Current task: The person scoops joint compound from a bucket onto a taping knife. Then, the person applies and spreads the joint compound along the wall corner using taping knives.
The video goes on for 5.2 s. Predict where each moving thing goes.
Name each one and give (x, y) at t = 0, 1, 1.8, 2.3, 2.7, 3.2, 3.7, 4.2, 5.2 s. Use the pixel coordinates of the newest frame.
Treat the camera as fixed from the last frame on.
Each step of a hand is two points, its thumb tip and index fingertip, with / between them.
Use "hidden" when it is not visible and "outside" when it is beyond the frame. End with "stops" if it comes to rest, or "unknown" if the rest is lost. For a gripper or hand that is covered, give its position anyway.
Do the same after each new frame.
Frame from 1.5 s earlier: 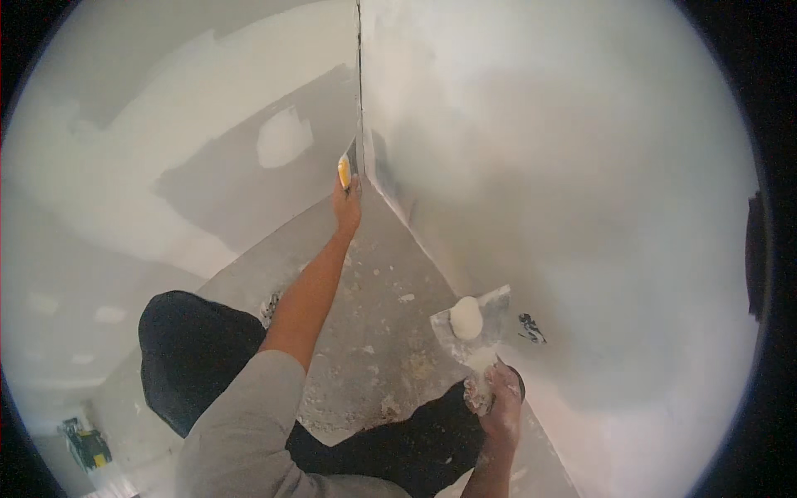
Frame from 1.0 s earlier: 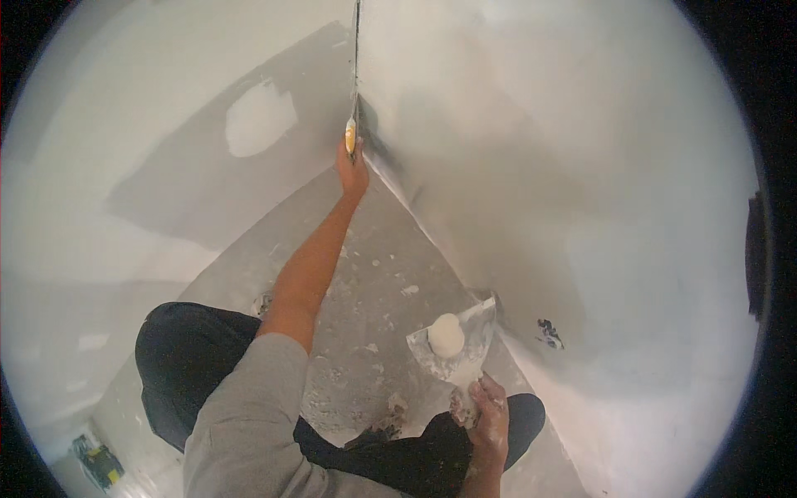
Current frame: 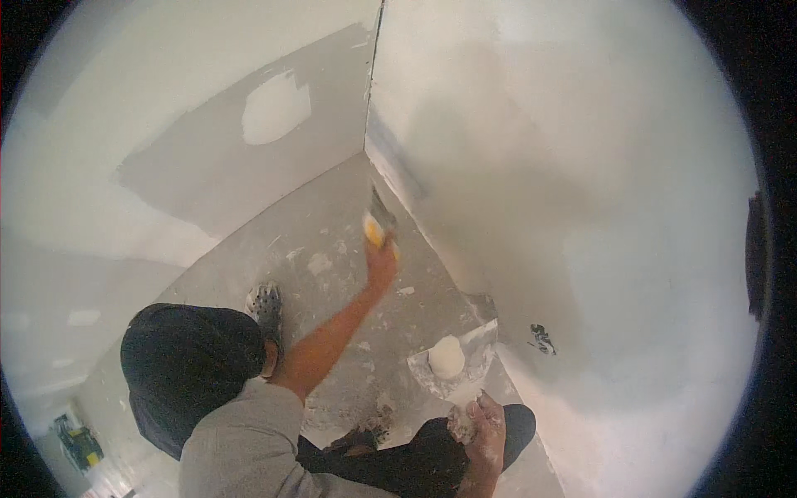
wide taping knife with yellow grip: (380, 222) (479, 217) (372, 62) (538, 230) (397, 205) (377, 181) (370, 158) (395, 188) (425, 229)
small metal putty knife: (458, 373) (452, 381) (449, 375) (468, 379) (471, 266) (411, 180) (460, 243) (440, 235) (512, 282)
left hand: (404, 229)/(396, 225) (480, 239)/(474, 202) (388, 64)/(380, 61) (531, 258)/(527, 212) (404, 188)/(403, 202) (370, 113)/(381, 133) (353, 133)/(349, 127) (384, 168)/(377, 155) (405, 202)/(412, 197)
right hand: (478, 405)/(468, 394) (470, 408)/(458, 400) (468, 410)/(459, 403) (478, 417)/(472, 402) (469, 293)/(470, 288) (420, 186)/(423, 160) (468, 261)/(461, 260) (452, 258)/(442, 258) (517, 301)/(509, 298)

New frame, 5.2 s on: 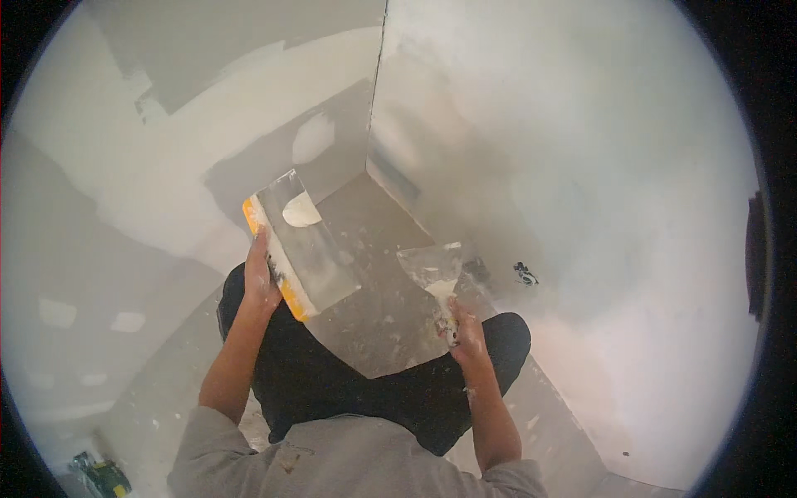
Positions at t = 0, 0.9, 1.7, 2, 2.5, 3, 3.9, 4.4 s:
wide taping knife with yellow grip: (299, 248) (248, 275) (203, 216) (212, 217) (195, 229) (197, 228) (202, 223) (238, 226)
small metal putty knife: (437, 280) (278, 244) (411, 221) (384, 270) (346, 235) (339, 232) (255, 198) (316, 249)
left hand: (261, 225)/(280, 219) (222, 247)/(240, 242) (177, 197)/(198, 192) (191, 197)/(213, 193) (173, 209)/(187, 205) (178, 208)/(193, 205) (188, 211)/(198, 203) (218, 214)/(234, 213)
right hand: (448, 300)/(441, 300) (284, 276)/(290, 254) (420, 233)/(420, 237) (399, 271)/(395, 274) (354, 231)/(352, 229) (345, 225)/(339, 221) (254, 228)/(260, 227) (317, 265)/(320, 250)

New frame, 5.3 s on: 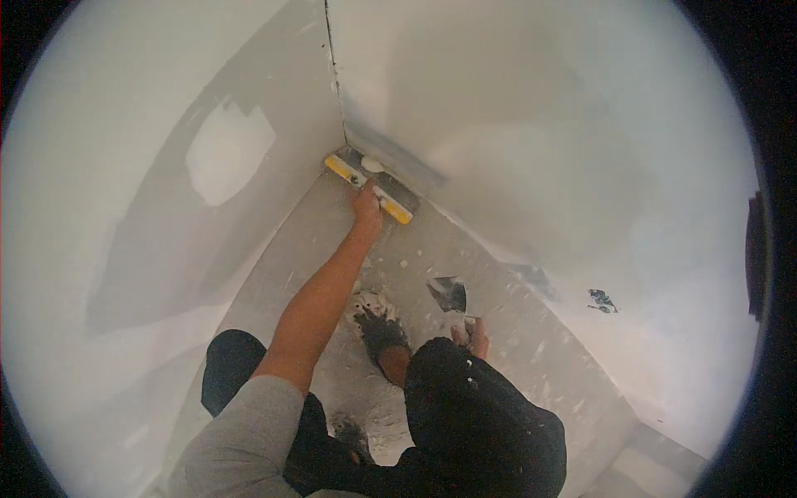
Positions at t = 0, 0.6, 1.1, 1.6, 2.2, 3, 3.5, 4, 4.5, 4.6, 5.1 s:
wide taping knife with yellow grip: (374, 184) (368, 148) (268, 235) (317, 280) (310, 252) (298, 106) (513, 228) (508, 377) (460, 381) (470, 400) (447, 385)
small metal putty knife: (453, 308) (439, 301) (438, 293) (390, 279) (439, 256) (432, 294) (475, 350) (599, 438) (573, 419) (570, 418) (563, 384)
left hand: (371, 177)/(358, 173) (374, 139)/(350, 127) (247, 257)/(232, 223) (310, 311)/(291, 270) (280, 254)/(278, 227) (323, 136)/(289, 102) (511, 252)/(514, 206) (507, 400)/(505, 356) (413, 418)/(369, 294) (419, 442)/(374, 320) (415, 411)/(390, 328)
right hand: (453, 325)/(469, 318) (445, 322)/(466, 308) (458, 322)/(457, 303) (421, 311)/(409, 304) (455, 287)/(463, 269) (437, 321)/(451, 314) (477, 379)/(490, 368) (596, 462)/(615, 448) (585, 440)/(574, 426) (586, 433)/(575, 422) (592, 400)/(572, 390)

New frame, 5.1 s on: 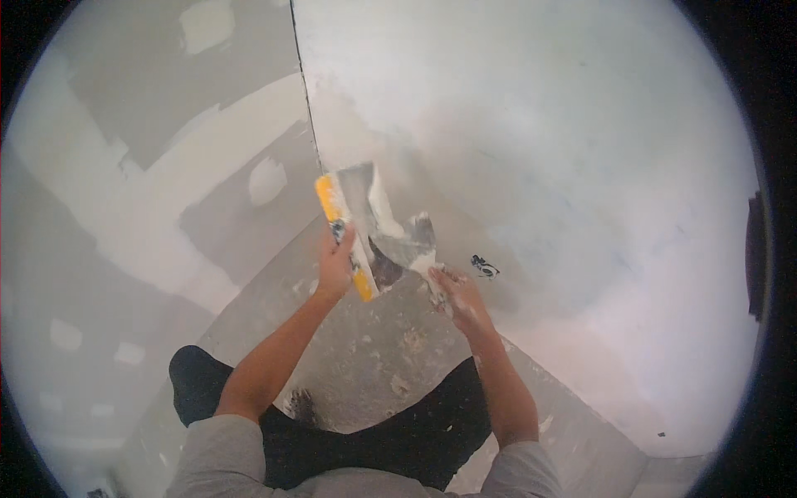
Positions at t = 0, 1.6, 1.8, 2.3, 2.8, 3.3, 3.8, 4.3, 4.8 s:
wide taping knife with yellow grip: (359, 230) (314, 169) (332, 176) (394, 218) (357, 235) (355, 214) (351, 225) (323, 145) (336, 145)
small metal putty knife: (416, 254) (383, 279) (388, 281) (382, 269) (401, 251) (384, 244) (398, 218) (406, 235) (410, 251)
left hand: (346, 224)/(344, 212) (322, 181)/(312, 167) (338, 187)/(327, 168) (398, 229)/(386, 208) (352, 236)/(351, 232) (341, 209)/(346, 208) (341, 218)/(344, 222) (329, 153)/(319, 144) (340, 158)/(336, 143)
right hand: (436, 265)/(432, 270) (391, 295)/(396, 293) (393, 294)/(398, 293) (377, 281)/(386, 282) (396, 261)/(402, 265) (393, 256)/(392, 262) (400, 230)/(399, 227) (405, 247)/(408, 247) (407, 259)/(414, 259)

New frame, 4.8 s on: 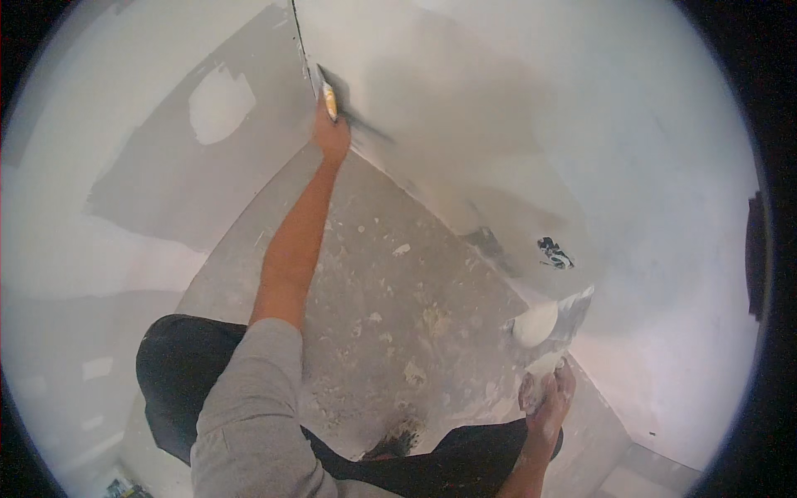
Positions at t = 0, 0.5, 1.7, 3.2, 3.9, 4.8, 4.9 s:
wide taping knife with yellow grip: (326, 95) (446, 177) (324, 115) (458, 272) (422, 251) (341, 236) (349, 239)
small metal putty knife: (544, 342) (542, 344) (543, 357) (559, 345) (488, 280) (498, 279) (465, 293)
left hand: (338, 117)/(326, 91) (448, 197)/(436, 158) (333, 119)/(320, 111) (463, 270)/(460, 265) (403, 251)/(402, 242) (302, 226)/(318, 207) (315, 232)/(323, 211)
right hand: (549, 371)/(548, 352) (546, 371)/(543, 352) (546, 384)/(548, 367) (567, 372)/(562, 354) (506, 306)/(496, 300) (507, 307)/(507, 296) (491, 315)/(483, 308)

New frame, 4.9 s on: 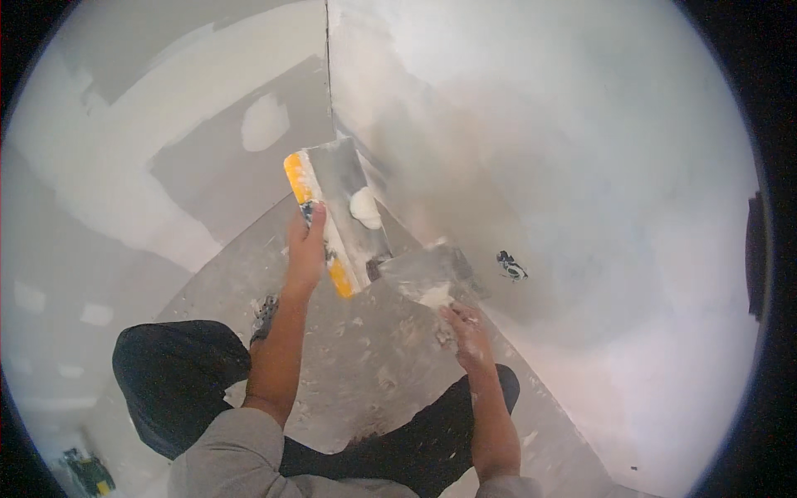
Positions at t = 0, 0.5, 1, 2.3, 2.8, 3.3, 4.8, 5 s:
wide taping knife with yellow grip: (336, 218) (394, 267) (345, 200) (306, 71) (368, 227) (371, 213) (337, 208) (338, 213)
small metal putty knife: (427, 285) (493, 247) (486, 278) (415, 230) (461, 213) (466, 241) (467, 239) (471, 250)
left hand: (314, 202)/(323, 199) (368, 243)/(381, 248) (336, 189)/(338, 193) (304, 75)/(307, 77) (349, 207)/(357, 216) (356, 204)/(362, 206) (323, 199)/(331, 200) (328, 204)/(334, 205)
right hand: (449, 305)/(443, 302) (493, 273)/(489, 261) (489, 296)/(487, 291) (434, 261)/(433, 260) (460, 243)/(464, 232) (467, 273)/(470, 260) (477, 256)/(469, 251) (483, 270)/(478, 265)

